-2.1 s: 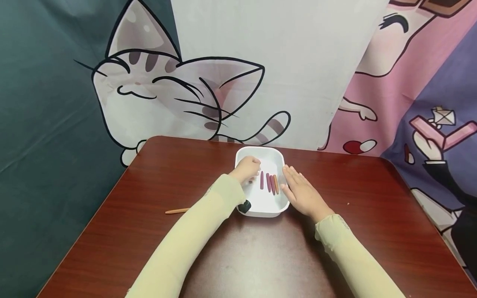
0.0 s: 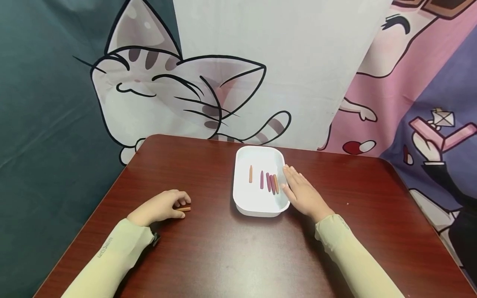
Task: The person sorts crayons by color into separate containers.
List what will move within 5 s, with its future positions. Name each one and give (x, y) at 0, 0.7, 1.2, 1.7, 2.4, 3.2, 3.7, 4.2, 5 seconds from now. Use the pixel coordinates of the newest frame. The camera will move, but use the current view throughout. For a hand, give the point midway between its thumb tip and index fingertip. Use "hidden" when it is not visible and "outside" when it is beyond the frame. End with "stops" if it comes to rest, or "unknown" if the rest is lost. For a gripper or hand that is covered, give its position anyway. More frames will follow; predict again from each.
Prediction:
orange crayon: (181, 209) (183, 210) (194, 204) (204, 201) (233, 183) (257, 167) (258, 173) (257, 180) (259, 184)
left hand: (185, 212) (184, 212) (193, 206) (207, 194) (235, 176) (259, 161) (260, 167) (256, 171) (262, 168)

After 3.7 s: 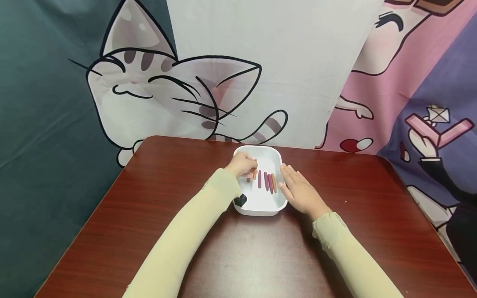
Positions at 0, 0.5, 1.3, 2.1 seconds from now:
orange crayon: (255, 172) (254, 179) (256, 183) (256, 183)
left hand: (257, 166) (253, 171) (259, 168) (236, 174)

